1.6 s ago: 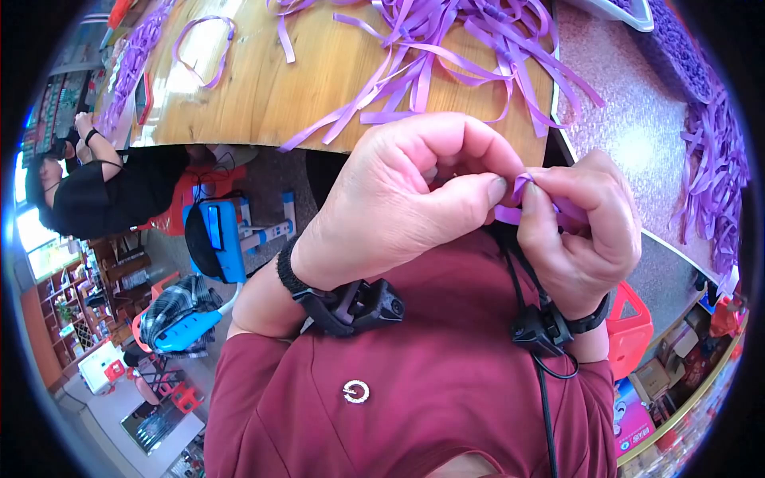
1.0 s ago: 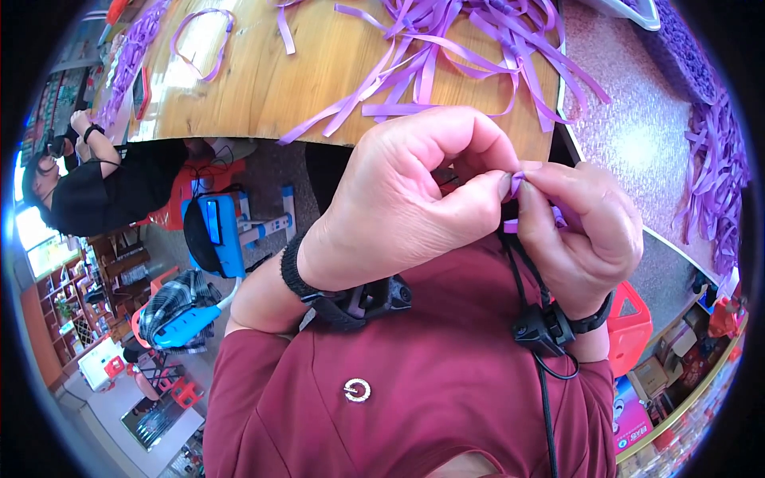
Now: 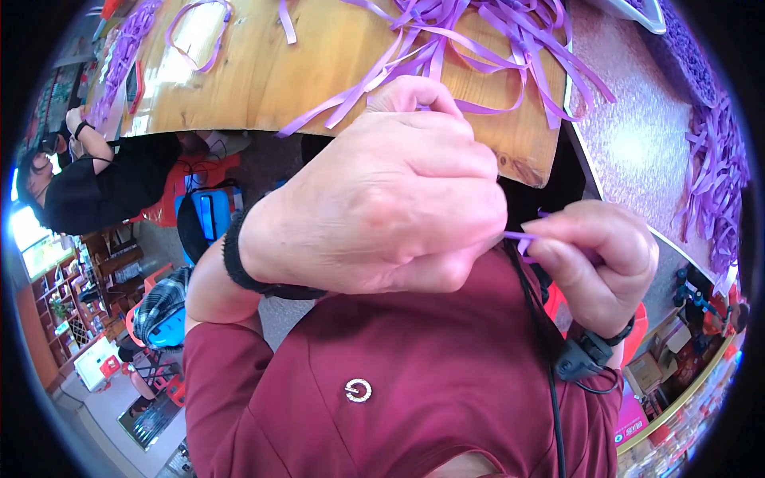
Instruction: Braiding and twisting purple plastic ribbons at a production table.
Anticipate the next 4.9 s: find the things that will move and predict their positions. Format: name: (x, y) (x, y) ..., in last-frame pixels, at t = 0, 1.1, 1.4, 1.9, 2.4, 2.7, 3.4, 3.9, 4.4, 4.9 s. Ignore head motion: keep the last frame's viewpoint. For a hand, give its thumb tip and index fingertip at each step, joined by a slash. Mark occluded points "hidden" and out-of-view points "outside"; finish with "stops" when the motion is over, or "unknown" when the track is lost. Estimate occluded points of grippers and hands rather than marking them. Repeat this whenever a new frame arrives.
purple ribbon lanyard with clasp beads: (520, 237) (504, 232) (522, 113) (638, 160) (577, 149) (614, 104) (562, 155) (511, 187) (511, 144) (519, 178)
left hand: (473, 251)/(474, 224) (422, 251)/(415, 244) (161, 25)/outside (588, 193)/(588, 209) (503, 151)/(502, 151) (550, 174)/(539, 172) (530, 183)/(533, 120) (484, 217)/(491, 210) (496, 175)/(481, 179) (499, 189)/(505, 170)
right hand: (525, 251)/(534, 230) (542, 266)/(545, 221) (726, 179)/(689, 119) (705, 162)/(690, 118) (649, 137)/(659, 106) (557, 191)/(545, 129) (535, 183)/(543, 166) (519, 179)/(520, 157) (518, 180)/(509, 141) (528, 181)/(529, 168)

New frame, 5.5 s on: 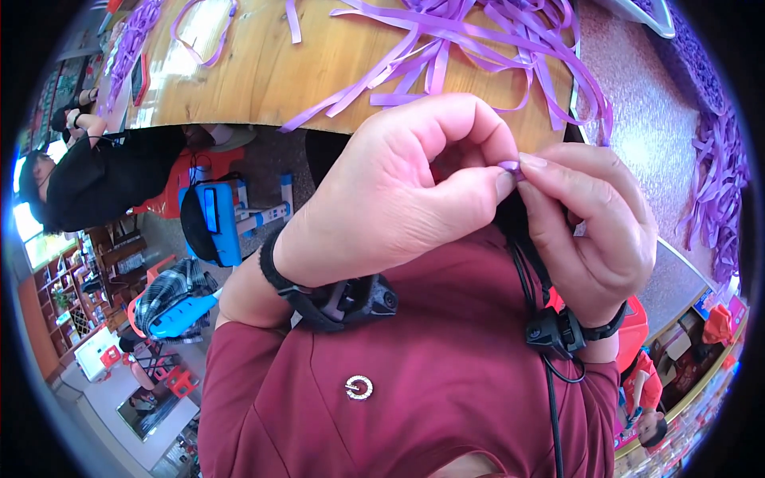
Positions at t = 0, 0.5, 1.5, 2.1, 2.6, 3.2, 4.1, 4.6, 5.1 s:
purple ribbon lanyard with clasp beads: (510, 167) (528, 183) (499, 179) (510, 179) (477, 298) (467, 336) (542, 178) (476, 109) (341, 70)
left hand: (502, 186)/(509, 163) (509, 163)/(526, 156) (477, 178)/(482, 169) (458, 156)/(480, 146) (433, 295)/(424, 293) (437, 348)/(423, 335) (493, 190)/(518, 160) (264, 128)/(269, 130) (103, 176)/(111, 149)
right hand: (533, 182)/(538, 160) (545, 176)/(552, 167) (510, 180)/(510, 161) (516, 182)/(525, 168) (492, 299)/(500, 279) (496, 336)/(496, 316) (573, 174)/(545, 153) (708, 157)/(694, 164) (737, 212)/(730, 199)

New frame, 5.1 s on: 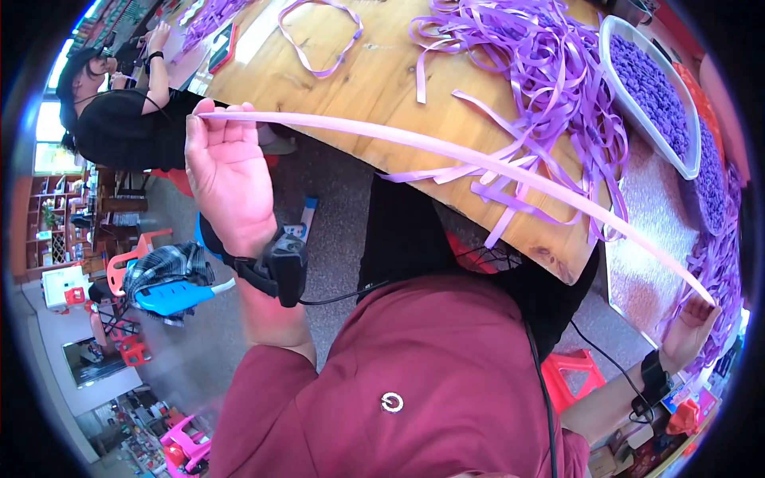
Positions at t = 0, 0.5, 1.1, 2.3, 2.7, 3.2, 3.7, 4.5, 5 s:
purple ribbon lanyard with clasp beads: (478, 159) (497, 187) (548, 279) (547, 281) (538, 277) (532, 275) (527, 285) (533, 279) (539, 287)
left hand: (186, 129)/(207, 106) (221, 97)/(230, 104) (491, 209)/(505, 160) (517, 283)/(534, 270) (510, 274)/(532, 269) (515, 280)/(527, 258) (509, 282)/(524, 272) (511, 286)/(523, 266) (518, 292)/(530, 276)
right hand: (714, 312)/(709, 302) (706, 289)/(701, 300) (599, 284)/(597, 246) (554, 296)/(565, 282) (541, 291)/(549, 278) (541, 293)/(551, 279) (535, 297)/(544, 282) (539, 287)/(548, 265) (526, 296)/(541, 280)

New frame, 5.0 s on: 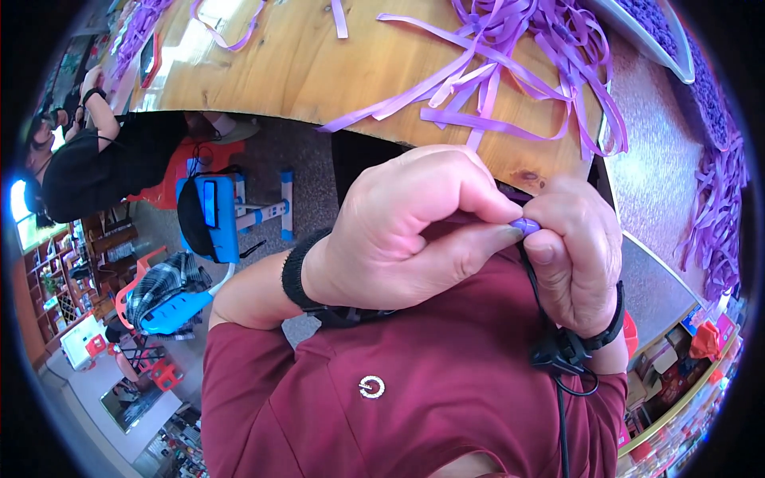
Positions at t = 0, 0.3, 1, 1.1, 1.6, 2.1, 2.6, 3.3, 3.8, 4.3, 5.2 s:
purple ribbon lanyard with clasp beads: (525, 226) (527, 232) (525, 201) (518, 197) (205, 36) (223, 11) stops
purple ribbon lanyard with clasp beads: hidden hidden hidden hidden hidden outside (350, 3) outside (627, 88) (516, 9) outside
left hand: (498, 237)/(508, 214) (495, 232)/(513, 227) (504, 207)/(524, 179) (499, 203)/(523, 181) unknown
right hand: (507, 242)/(526, 217) (510, 248)/(515, 228) (549, 175)/(506, 214) (539, 179)/(500, 220) (598, 88)/(569, 69) (597, 81)/(576, 74) (585, 92)/(584, 49) (672, 128)/(660, 93) (574, 111)/(553, 11) (537, 6)/(525, 9) outside

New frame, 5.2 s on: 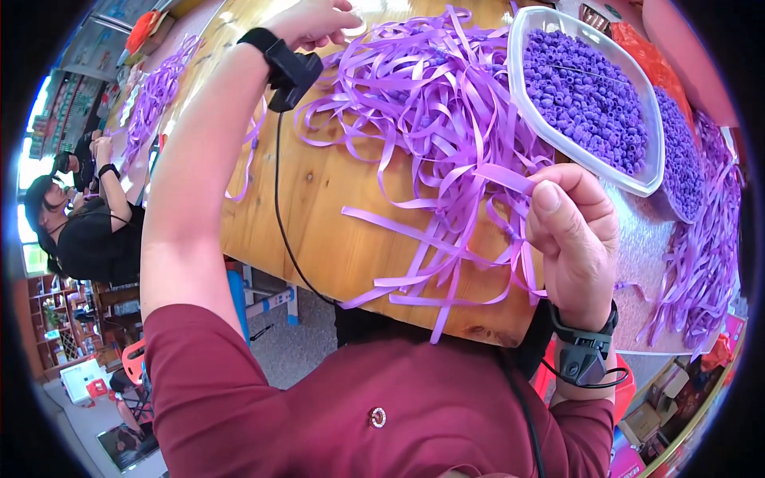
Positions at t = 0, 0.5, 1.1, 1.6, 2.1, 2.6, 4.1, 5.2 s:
purple ribbon lanyard with clasp beads: (508, 179) (485, 256) (492, 374) (487, 371) (497, 369) (494, 375) (506, 371) (489, 366)
left hand: (357, 21)/(354, 17) (436, 260)/(461, 232) (476, 363)/(480, 362) (469, 397)/(471, 391) (472, 366)/(472, 361) (486, 383)/(491, 368) (492, 383)/(503, 360) (468, 365)/(472, 357)
right hand: (547, 194)/(535, 183) (524, 259)/(512, 245) (501, 368)/(504, 347) (490, 368)/(490, 357) (491, 365)/(494, 359) (497, 379)/(503, 375) (513, 359)/(517, 368) (498, 369)/(506, 360)

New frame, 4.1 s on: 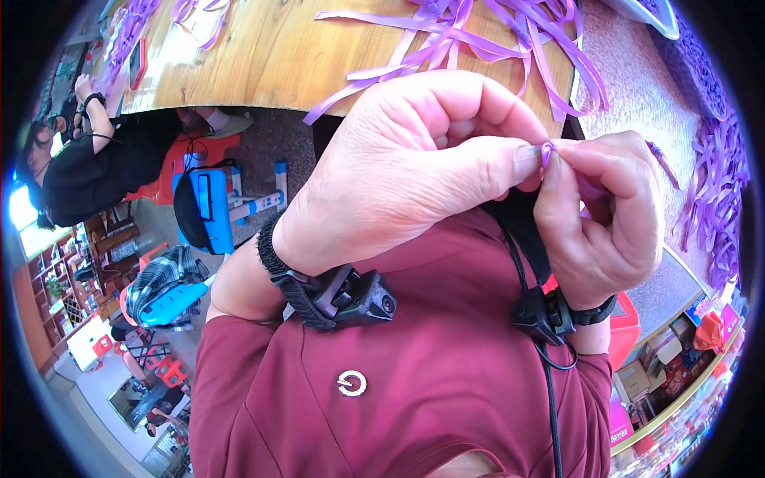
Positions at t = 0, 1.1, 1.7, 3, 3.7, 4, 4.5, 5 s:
purple ribbon lanyard with clasp beads: (547, 153) (516, 165) (549, 216) (665, 236) (496, 124) (563, 132) (436, 148) (468, 179)
left hand: (533, 153)/(540, 130) (483, 159)/(489, 147) (477, 205)/(496, 188) (555, 247)/(569, 239) (349, 137)/(367, 139) (440, 139)/(450, 134) (403, 155)/(388, 142) (432, 177)/(403, 167)
right hand: (552, 150)/(564, 146) (529, 179)/(542, 153) (522, 216)/(532, 204) unknown

